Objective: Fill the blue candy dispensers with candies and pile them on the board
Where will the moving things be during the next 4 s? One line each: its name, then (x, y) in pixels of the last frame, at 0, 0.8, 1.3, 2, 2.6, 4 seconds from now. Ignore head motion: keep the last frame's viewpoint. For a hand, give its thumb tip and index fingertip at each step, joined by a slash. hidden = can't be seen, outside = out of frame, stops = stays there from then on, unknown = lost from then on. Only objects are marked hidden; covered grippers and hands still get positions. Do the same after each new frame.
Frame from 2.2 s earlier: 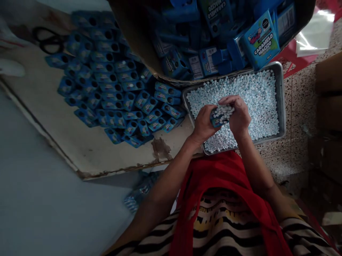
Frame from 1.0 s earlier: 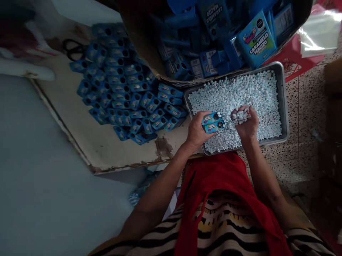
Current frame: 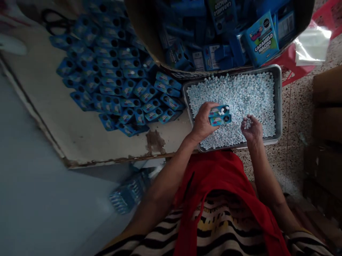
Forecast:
pair of blue candy dispensers: (220, 115) (206, 123) (205, 124) (207, 117) (199, 119) (197, 118)
left hand: (217, 123)/(220, 108) (209, 137)/(198, 114) (203, 130)/(202, 115) (208, 123)/(202, 108) (202, 135)/(189, 111) (203, 128)/(188, 111)
right hand: (248, 113)/(248, 117) (242, 114)/(244, 115) (212, 122)/(207, 122) (212, 122)/(203, 124) (227, 124)/(228, 114) (222, 111)/(223, 114)

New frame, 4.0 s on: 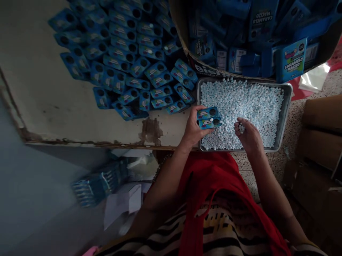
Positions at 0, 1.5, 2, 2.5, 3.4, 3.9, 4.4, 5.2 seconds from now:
pair of blue candy dispensers: (209, 118) (207, 117) (91, 108) (67, 90) (72, 95) stops
blue candy dispenser: hidden hidden hidden hidden hidden (198, 27) (216, 62) (211, 116)
blue candy dispenser: hidden hidden hidden hidden hidden (216, 36) (217, 78) (212, 125)
left hand: (215, 130)/(205, 110) (211, 128)/(196, 110) (54, 100)/(25, 117) (143, 55)/(102, 21) (203, 66)/(210, 43) (198, 46)/(205, 9) (220, 98)/(210, 65) (212, 135)/(204, 114)
right hand: (240, 118)/(238, 120) (229, 122)/(229, 114) (230, 127)/(229, 124) (246, 99)/(244, 97) (211, 53)/(213, 59) (206, 45)/(218, 37) (219, 86)/(217, 40) (216, 132)/(216, 106)

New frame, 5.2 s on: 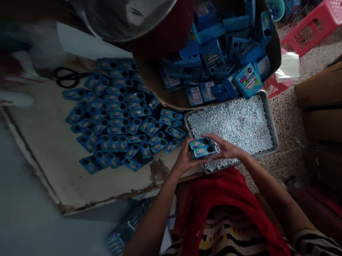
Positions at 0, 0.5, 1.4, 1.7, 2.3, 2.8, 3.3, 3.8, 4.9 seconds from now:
blue candy dispenser: (200, 144) (188, 135) (206, 130) (209, 132) (214, 134) (215, 135) (215, 134) (209, 132) (211, 133)
blue candy dispenser: (204, 151) (192, 142) (208, 137) (211, 140) (217, 141) (217, 142) (216, 142) (211, 140) (213, 141)
left hand: (207, 159)/(195, 143) (201, 147)/(185, 137) (210, 141)/(202, 129) (214, 144)/(207, 130) (224, 146)/(213, 131) (226, 145)/(214, 130) (217, 145)/(214, 131) (214, 145)/(208, 131) (210, 144)/(210, 132)
right hand: (207, 157)/(201, 134) (204, 123)/(198, 117) (228, 118)/(226, 122) (237, 120)/(231, 127) (244, 117)/(231, 126) (232, 127)/(226, 138) (251, 121)/(245, 117) (231, 121)/(232, 121) (227, 140)/(233, 131)

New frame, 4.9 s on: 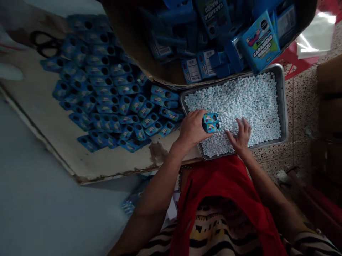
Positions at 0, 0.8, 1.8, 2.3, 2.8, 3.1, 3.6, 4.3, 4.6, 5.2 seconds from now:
blue candy dispenser: (211, 118) (220, 115) (241, 120) (216, 116) (214, 121) (215, 120) (222, 121) (231, 119) (232, 120) (227, 120)
blue candy dispenser: (213, 127) (221, 125) (242, 131) (236, 136) stops
left hand: (210, 131)/(209, 117) (229, 127)/(221, 110) (249, 136)/(239, 117) (219, 122)/(218, 110) (212, 125)/(215, 117) (215, 126)/(218, 115) (224, 126)/(225, 115) (233, 125)/(231, 115) (234, 125)/(233, 115) (225, 124)/(224, 114)
right hand: (229, 128)/(237, 117) (238, 116)/(230, 111) (253, 119)/(245, 113) (236, 90)/(237, 88) unknown

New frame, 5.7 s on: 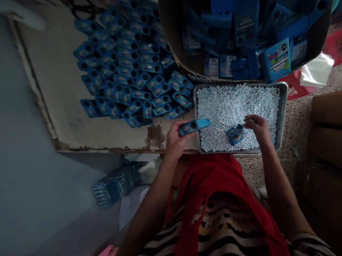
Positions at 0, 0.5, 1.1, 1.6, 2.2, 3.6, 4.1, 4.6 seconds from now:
blue candy dispenser: (193, 127) (164, 126) stops
blue candy dispenser: (236, 134) (236, 134) (233, 133) (224, 118) (227, 119) (229, 115) (214, 121) (187, 125)
left hand: (194, 132)/(185, 124) (189, 136)/(181, 130) (234, 137)/(229, 129) (222, 120)/(223, 114) (226, 122)/(228, 114) (232, 121)/(226, 112) (216, 123)/(210, 118) (189, 130)/(181, 123)
right hand: (245, 121)/(245, 118) (247, 134)/(247, 126) (244, 121)/(250, 118) (261, 114)/(250, 116) (276, 109)/(262, 113) (266, 121)/(265, 122) (242, 119)/(241, 119) (233, 126)/(236, 121)

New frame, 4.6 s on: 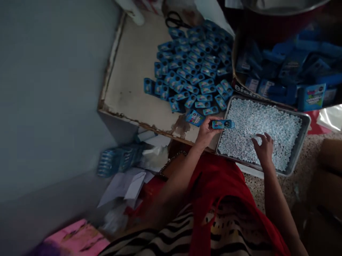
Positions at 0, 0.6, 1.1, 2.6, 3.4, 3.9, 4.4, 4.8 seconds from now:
blue candy dispenser: (222, 124) (169, 117) (171, 120) stops
blue Caramelo Macizo dispenser: (313, 97) (313, 97) (313, 97) (285, 122) (277, 128) (269, 126) (247, 124) (235, 123)
blue candy dispenser: hidden hidden hidden (271, 102) (258, 123) (263, 116) (245, 117) (235, 118)
left hand: (224, 129)/(218, 121) (171, 118)/(161, 120) unknown
right hand: (254, 139)/(256, 135) (228, 138)/(229, 135) (216, 135)/(216, 136) (264, 127)/(298, 121) (274, 138)/(276, 128) (256, 132)/(272, 125) (251, 135)/(255, 129) (262, 123)/(265, 118)

